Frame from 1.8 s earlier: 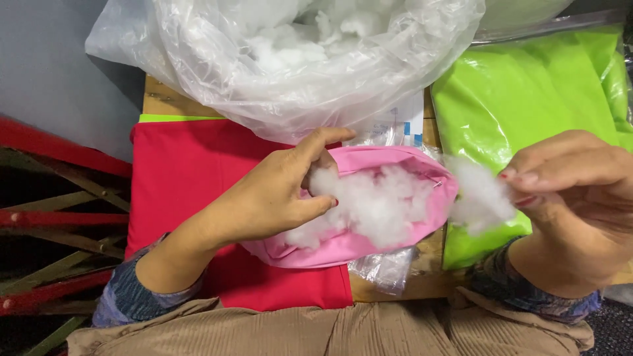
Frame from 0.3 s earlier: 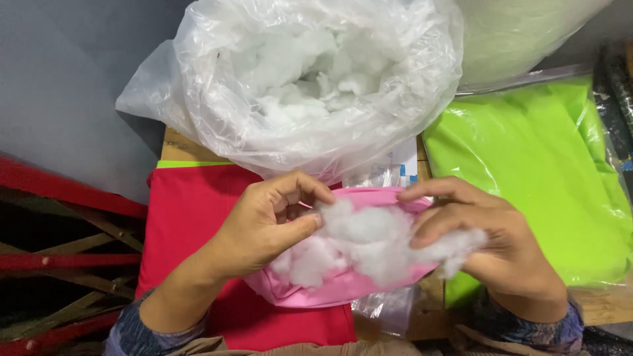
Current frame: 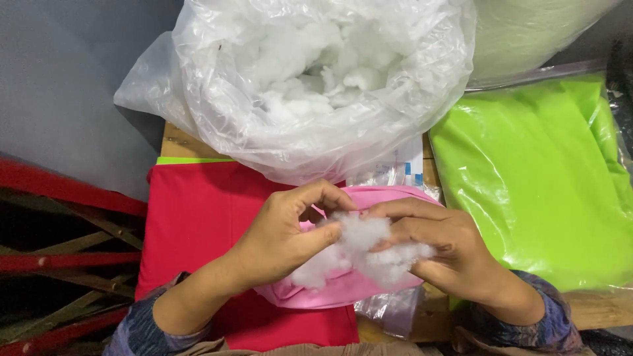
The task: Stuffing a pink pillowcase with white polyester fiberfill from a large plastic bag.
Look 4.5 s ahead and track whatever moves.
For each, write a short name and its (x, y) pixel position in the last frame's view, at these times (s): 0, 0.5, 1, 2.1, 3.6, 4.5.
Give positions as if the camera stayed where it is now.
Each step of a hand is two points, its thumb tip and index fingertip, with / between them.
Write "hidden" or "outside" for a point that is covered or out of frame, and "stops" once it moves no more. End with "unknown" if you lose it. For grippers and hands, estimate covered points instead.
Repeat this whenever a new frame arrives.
white fiberfill tuft: (376, 245) (448, 254) (408, 278) (409, 229) (371, 244) (366, 243)
left hand: (339, 226)/(352, 208) (318, 237)/(328, 237) (323, 266)/(320, 267) (343, 236)/(352, 234) (338, 282)/(348, 248) (352, 265)/(355, 222)
right hand: (388, 244)/(374, 248) (495, 283)/(473, 260) (414, 296)/(407, 280) (439, 256)/(428, 207) (391, 276)/(370, 231) (386, 266)/(369, 220)

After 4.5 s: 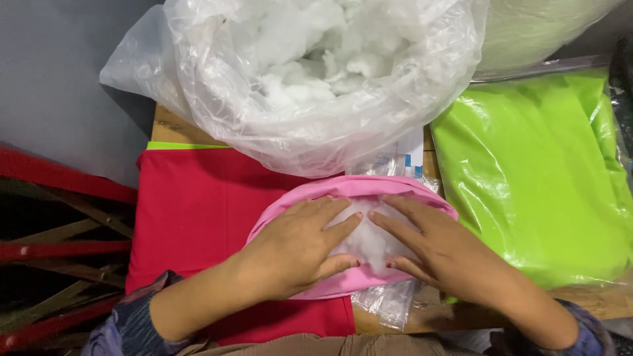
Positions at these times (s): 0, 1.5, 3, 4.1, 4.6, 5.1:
white fiberfill tuft: hidden (463, 102) (423, 174) (366, 201) (372, 197) (399, 205)
large white fiberfill clump: hidden (302, 59) (297, 77) stops
left hand: (354, 260)/(357, 216) (315, 109)/(314, 82) (448, 230)/(430, 115) (381, 222)/(384, 178) (359, 223)/(383, 179) (402, 231)/(397, 188)
right hand: (388, 261)/(371, 214) (447, 113)/(437, 74) (438, 196)/(439, 187) (362, 253)/(360, 237) (425, 231)/(412, 191) (418, 219)/(417, 208)

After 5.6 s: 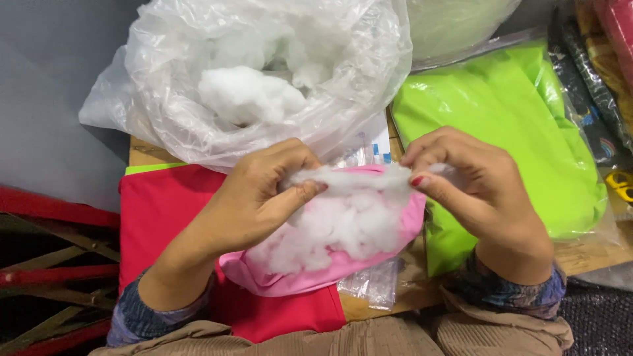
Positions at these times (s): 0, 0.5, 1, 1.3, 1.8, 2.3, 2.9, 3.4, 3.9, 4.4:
white fiberfill tuft: (351, 180) (330, 191) (326, 193) (325, 189) (308, 191) (337, 188) (427, 184) (337, 203) (423, 196) (328, 212)
left hand: (320, 183)/(321, 183) (323, 194)/(319, 183) (325, 198)/(322, 185) (319, 194)/(317, 179) (306, 210)/(308, 168) (333, 210)/(334, 176) (307, 168)/(327, 146) (328, 229)/(350, 129) (323, 188)/(330, 114) (304, 244)/(312, 228)
right hand: (413, 181)/(414, 180) (412, 199)/(405, 173) (383, 195)/(365, 197) (379, 205)/(372, 185) (348, 218)/(337, 176) (355, 197)/(352, 165) (441, 191)/(467, 161) (371, 214)/(334, 204) (412, 212)/(408, 199) (348, 240)/(335, 232)

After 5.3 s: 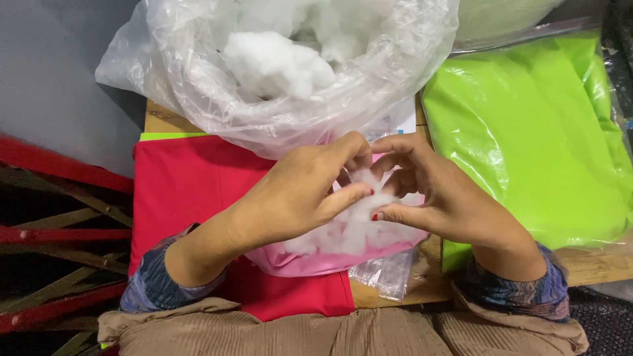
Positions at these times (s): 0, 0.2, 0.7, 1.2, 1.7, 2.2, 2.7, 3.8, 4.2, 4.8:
white fiberfill tuft: (368, 193) (371, 197) (341, 208) (341, 208) hidden hidden hidden hidden hidden hidden
large white fiberfill clump: (277, 65) (277, 65) (277, 65) (277, 65) (277, 65) (272, 46) (272, 48) (268, 70) stops
white fiberfill tuft: hidden hidden hidden hidden hidden hidden (435, 65) (392, 167) (537, 200) (350, 206)
left hand: (369, 194)/(362, 170) (345, 183)/(341, 184) (341, 230)/(332, 184) (320, 229)/(321, 190) (275, 106)/(263, 40) (247, 52)/(236, 73) (238, 48)/(228, 75) (371, 173)/(374, 157) (324, 181)/(327, 180) (343, 237)/(342, 193)
right hand: (377, 215)/(369, 152) (404, 219)/(395, 149) (364, 245)/(350, 197) (351, 219)/(341, 185) (333, 144)/(324, 90) (320, 49)/(311, 44) (442, 53)/(427, 51) (410, 161)/(405, 147) (535, 186)/(538, 175) (364, 221)/(359, 183)

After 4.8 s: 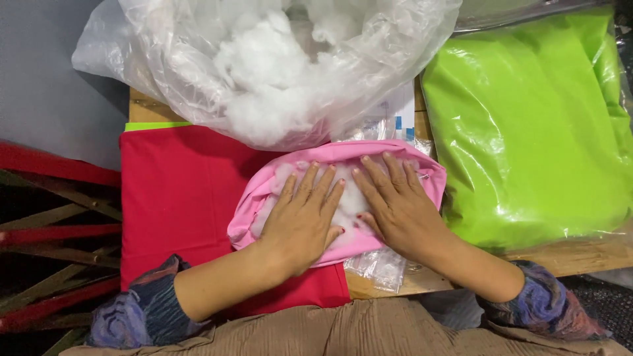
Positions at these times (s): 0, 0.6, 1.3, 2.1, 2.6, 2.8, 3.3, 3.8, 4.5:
white fiberfill tuft: (267, 114) (267, 114) (316, 51) (437, 79) (395, 179) (385, 179) (374, 175) (547, 135) (371, 169)
left hand: (341, 230)/(339, 184) (278, 145)/(252, 114) (325, 114)/(290, 12) (363, 155)/(351, 81) (377, 178)/(376, 140) (338, 174)/(363, 135) (354, 171)/(364, 136) (333, 145)/(337, 122) (372, 166)/(363, 134)
right hand: (362, 213)/(357, 173) (327, 177)/(313, 130) (361, 48)/(368, 52) (460, 88)/(432, 67) (397, 180)/(406, 136) (428, 153)/(429, 149) (404, 167)/(397, 148) (546, 138)/(578, 109) (403, 161)/(407, 154)

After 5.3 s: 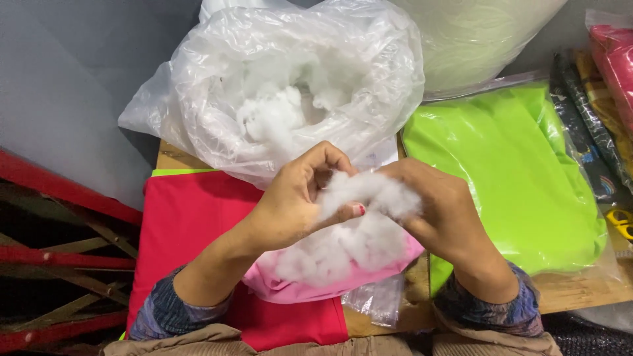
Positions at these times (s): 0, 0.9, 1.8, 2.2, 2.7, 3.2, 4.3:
white fiberfill tuft: (368, 196) (414, 220) (473, 195) (391, 198) (468, 192) (383, 199) (400, 207)
left hand: (365, 209)/(349, 180) (326, 185)/(328, 169) (347, 201)/(339, 182) (356, 200)/(353, 174) (344, 190)/(343, 173) (356, 198)/(354, 181) (354, 188)/(347, 172)
right hand: (390, 206)/(373, 177) (430, 237)/(425, 221) (456, 203)/(459, 180) (391, 214)/(389, 201) (458, 193)/(460, 184) (384, 213)/(376, 182) (403, 225)/(408, 207)

